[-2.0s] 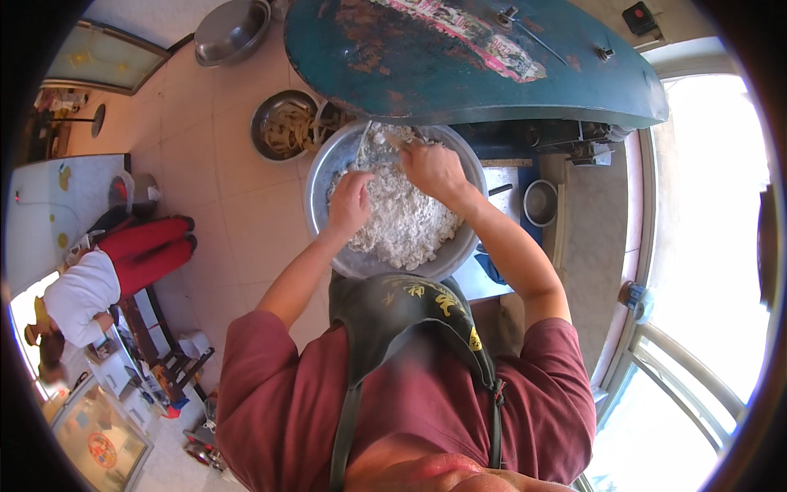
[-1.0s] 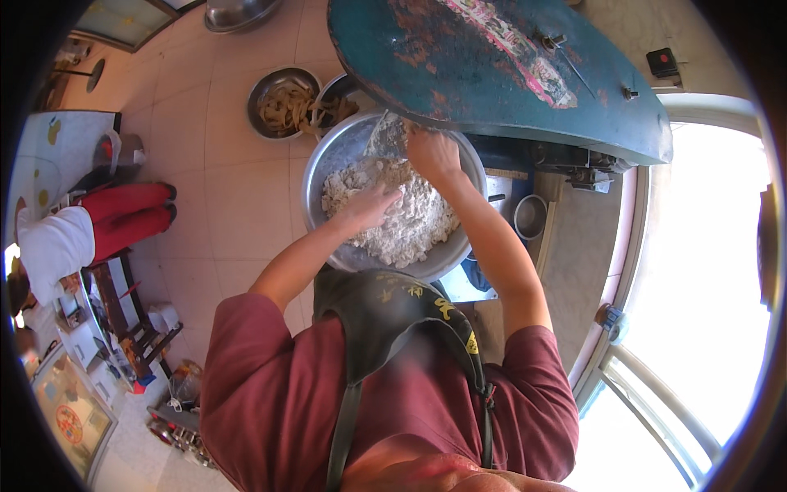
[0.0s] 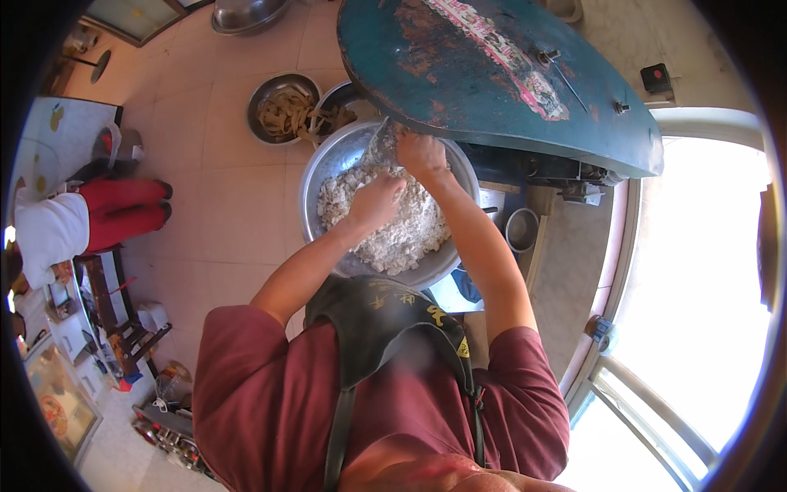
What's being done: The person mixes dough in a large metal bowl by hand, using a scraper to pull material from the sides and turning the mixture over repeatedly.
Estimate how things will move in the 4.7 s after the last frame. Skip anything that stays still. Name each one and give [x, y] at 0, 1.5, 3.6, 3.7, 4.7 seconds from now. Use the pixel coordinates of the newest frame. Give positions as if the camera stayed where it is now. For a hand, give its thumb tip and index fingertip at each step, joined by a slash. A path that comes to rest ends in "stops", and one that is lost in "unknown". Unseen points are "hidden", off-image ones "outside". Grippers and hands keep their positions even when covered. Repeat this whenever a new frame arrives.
small wooden scraper: [400, 129] [406, 141] hidden hidden [430, 170]
left hand: [393, 198]/[400, 181] [389, 157]/[392, 149] [391, 170]/[397, 159] [385, 180]/[393, 168] [381, 231]/[377, 192]
right hand: [399, 141]/[408, 141] [412, 142]/[419, 135] [406, 147]/[405, 137] [405, 145]/[405, 133] [438, 184]/[446, 193]

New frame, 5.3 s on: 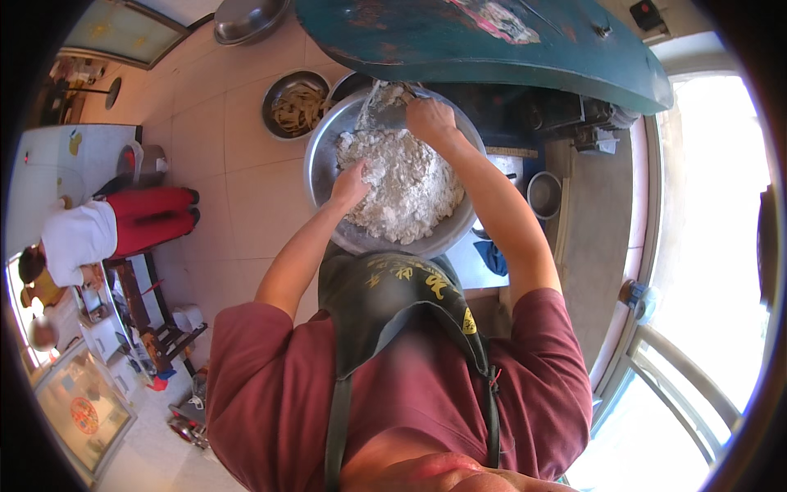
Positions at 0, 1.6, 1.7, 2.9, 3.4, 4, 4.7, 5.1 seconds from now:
small wooden scraper: [408, 98] [413, 116] [413, 117] [404, 107] [457, 156] [444, 185] [418, 121] [390, 117]
left hand: [372, 185]/[364, 166] [398, 119]/[402, 96] [397, 118]/[403, 94] [426, 157]/[428, 148] [423, 188]/[427, 174] [384, 232]/[417, 207] [378, 199]/[387, 155] [378, 186]/[390, 166]
right hand: [409, 108]/[418, 116] [414, 121]/[425, 128] [415, 124]/[425, 132] [401, 100]/[412, 103] [469, 174]/[472, 177] [451, 202]/[455, 198] [424, 125]/[433, 135] [396, 123]/[406, 132]

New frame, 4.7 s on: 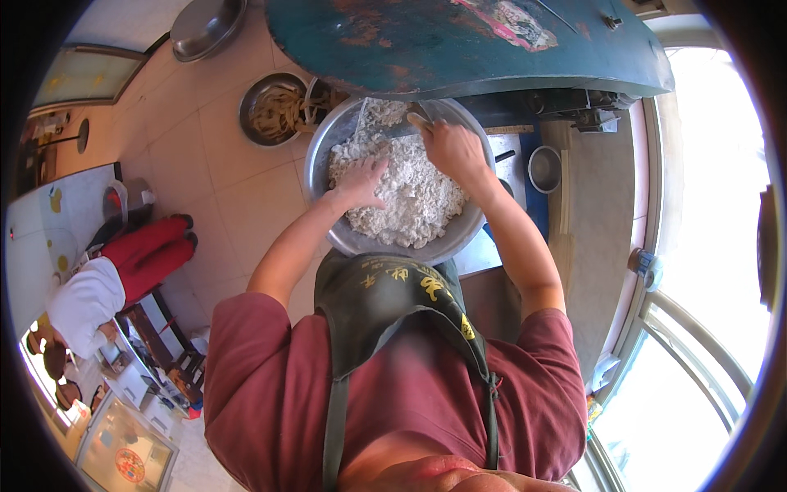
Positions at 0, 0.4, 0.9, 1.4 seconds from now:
small wooden scraper: [418, 123] [387, 122] [398, 102] [386, 127]
left hand: [383, 203]/[385, 156] [382, 191]/[391, 168] [399, 179]/[406, 160] [393, 186]/[392, 174]
right hand: [426, 128]/[435, 136] [395, 129]/[407, 135] [401, 104]/[411, 106] [399, 143]/[404, 131]

